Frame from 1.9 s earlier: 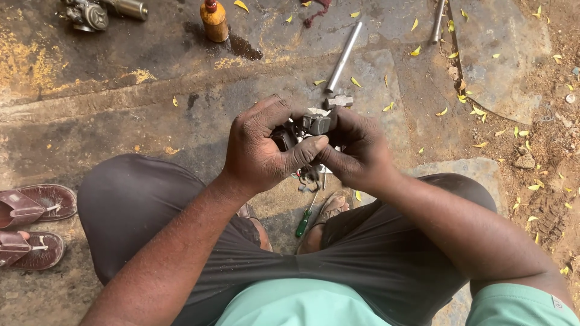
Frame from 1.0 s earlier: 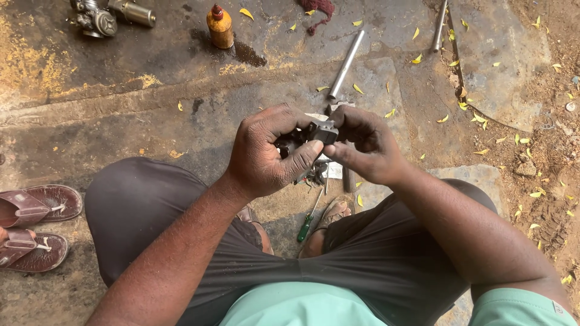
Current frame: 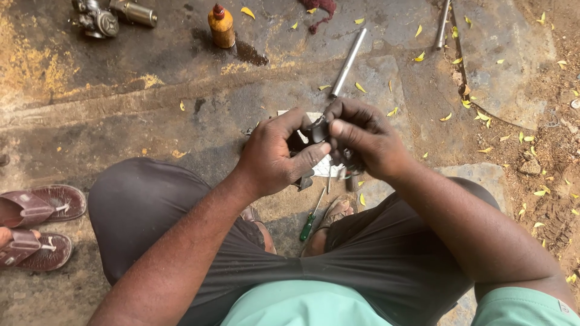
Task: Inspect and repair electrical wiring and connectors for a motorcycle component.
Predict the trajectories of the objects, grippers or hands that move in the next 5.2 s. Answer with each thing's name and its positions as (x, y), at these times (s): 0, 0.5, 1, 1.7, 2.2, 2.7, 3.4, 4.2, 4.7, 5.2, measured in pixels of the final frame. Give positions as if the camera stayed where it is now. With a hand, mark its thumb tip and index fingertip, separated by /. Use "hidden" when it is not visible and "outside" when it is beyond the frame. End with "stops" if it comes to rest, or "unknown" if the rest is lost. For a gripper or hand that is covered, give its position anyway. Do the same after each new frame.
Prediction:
black handlebar switch assembly with wires: (333, 140) (389, 86) (406, 83) (410, 85) (405, 92) (359, 132) (301, 123) (288, 105) (295, 105) (238, 80)
small dark grey switch cover: (317, 131) (297, 149) hidden hidden hidden hidden hidden (305, 142) stops
green-handled screwdriver: (311, 219) (311, 219) (311, 219) (311, 219) (311, 219) (311, 219) (311, 219) (300, 212) (295, 208) (301, 149)
left hand: (327, 149)/(307, 141) (317, 153)/(300, 150) (310, 181)/(297, 178) (313, 142)/(299, 134) (388, 46)/(391, 56) (359, 102)/(378, 99) (301, 96)/(320, 109) (300, 91)/(299, 114) (299, 95)/(308, 102) (248, 56)/(249, 53)
right hand: (337, 126)/(330, 125) (413, 43)/(385, 68) (421, 48)/(410, 74) (423, 57)/(414, 75) (411, 60)/(401, 63) (373, 114)/(363, 106) (327, 159)/(328, 150) (321, 218)/(308, 215) (305, 205)/(303, 199) (321, 151)/(322, 148)

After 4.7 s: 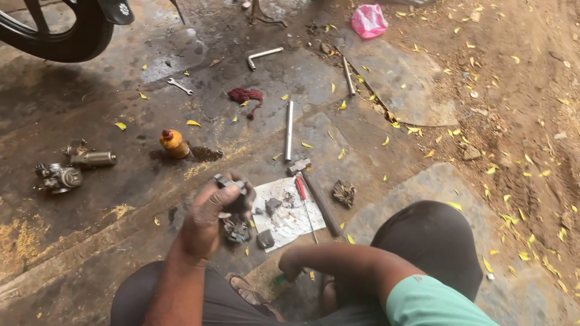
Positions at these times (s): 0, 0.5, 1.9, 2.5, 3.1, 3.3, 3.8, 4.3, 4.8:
black handlebar switch assembly with wires: (234, 195) (181, 193) (216, 197) (216, 199) (218, 201) (225, 203) (240, 222) (244, 223) (249, 223)
green-handled screwdriver: (281, 281) (259, 224) (237, 270) (245, 267) (290, 253) (279, 228) (251, 253) (247, 275) (257, 261)
left hand: (232, 187)/(245, 187) (183, 174)/(185, 170) (194, 186)/(212, 172) (186, 186)/(225, 181) (188, 189)/(221, 180) (200, 192)/(226, 182) (227, 200)/(237, 188) (247, 205)/(242, 196) (239, 202)/(245, 198)
right hand: (293, 273)/(289, 268) (283, 218)/(283, 215) (284, 225)/(271, 212) (288, 229)/(274, 214) (307, 229)/(308, 219) (293, 199)/(297, 203) (260, 231)/(266, 219) (256, 247)/(260, 233) (261, 232)/(261, 215)

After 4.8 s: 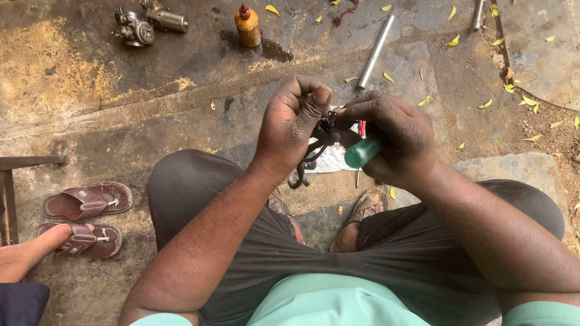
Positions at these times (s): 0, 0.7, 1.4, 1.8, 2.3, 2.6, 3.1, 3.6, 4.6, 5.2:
black handlebar switch assembly with wires: (324, 125) (324, 110) (311, 119) (320, 124) (312, 125) (308, 119) (300, 110) (298, 113) (307, 110) (307, 108)
green-handled screwdriver: (364, 149) (383, 100) (357, 106) (363, 128) (350, 131) (413, 82) outside outside outside outside
left hand: (321, 97)/(325, 97) (322, 100)/(312, 84) (315, 110)/(300, 93) (314, 112)/(301, 97) (308, 111)/(297, 98) (310, 108)/(299, 95) (306, 96)/(296, 91) (312, 101)/(301, 96) (312, 93)/(303, 89) (311, 92)/(303, 87)
right hand: (335, 139)/(343, 119) (350, 110)/(354, 118) (327, 118)/(337, 121) (337, 145)/(339, 122) (332, 146)/(335, 122) (384, 86)/(370, 77) outside unknown

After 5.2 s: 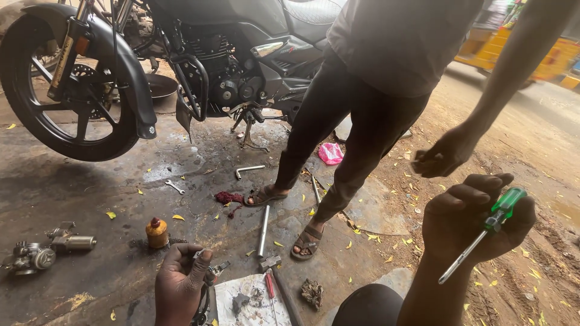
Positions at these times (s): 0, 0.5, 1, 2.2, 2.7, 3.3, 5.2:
black handlebar switch assembly with wires: (208, 268) (210, 270) (210, 269) (206, 268) (208, 267) (205, 267) (228, 257)
green-handled screwdriver: (489, 228) (487, 228) (481, 226) (477, 226) (477, 227) (473, 226) hidden
left hand: (210, 253)/(203, 254) (210, 254)/(204, 254) (210, 255)/(203, 255) (208, 253)/(202, 253) (208, 251)/(201, 252) (205, 250)/(200, 252) (242, 254)/(237, 251)
right hand: (528, 206)/(503, 193) (526, 208)/(500, 194) (520, 206)/(492, 192) (517, 206)/(490, 192) (518, 205)/(490, 191) (514, 205)/(485, 192) unknown

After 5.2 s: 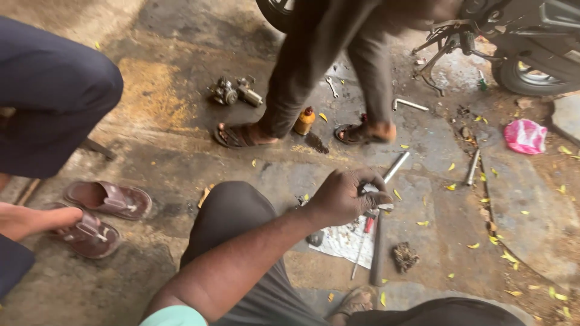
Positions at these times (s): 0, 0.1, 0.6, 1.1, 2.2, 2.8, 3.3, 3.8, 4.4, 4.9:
black handlebar switch assembly with wires: (372, 195) (371, 198) (372, 225) (368, 232) (353, 236) (350, 225) (351, 224) (350, 230) (360, 236) (355, 232)
green-handled screwdriver: hidden (532, 256) (392, 243) (385, 254) (368, 244) hidden hidden (356, 239) (373, 248) (368, 247)
left hand: (389, 201)/(381, 194) (390, 207)/(381, 199) (395, 233)/(390, 204) (391, 239)/(387, 202) (372, 240)/(366, 222) (364, 231)/(361, 219) (365, 231)/(356, 221) (365, 236)/(356, 223) (370, 241)/(361, 224) (368, 240)/(362, 224)

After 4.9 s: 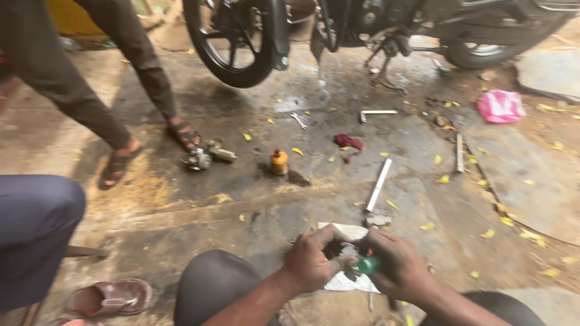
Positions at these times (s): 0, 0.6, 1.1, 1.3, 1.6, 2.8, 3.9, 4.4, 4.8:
black handlebar switch assembly with wires: (346, 255) (352, 255) (351, 254) (349, 251) (347, 252) (345, 242) (281, 198) (306, 220) (317, 231)
green-handled screwdriver: (366, 265) (373, 263) (373, 263) (374, 263) (369, 263) (373, 252) hidden (390, 253) (382, 257)
left hand: (357, 261)/(349, 246) (361, 261)/(347, 245) (360, 260)/(347, 244) (361, 260)/(352, 243) (356, 259)/(348, 244) (356, 258)/(348, 235) (264, 180)/(282, 192) (296, 191)/(307, 201) (313, 198)/(330, 215)
right hand: (367, 265)/(362, 249) (363, 265)/(360, 240) (362, 265)/(360, 239) (369, 265)/(363, 245) (375, 270)/(360, 242) (362, 256)/(356, 230) unknown

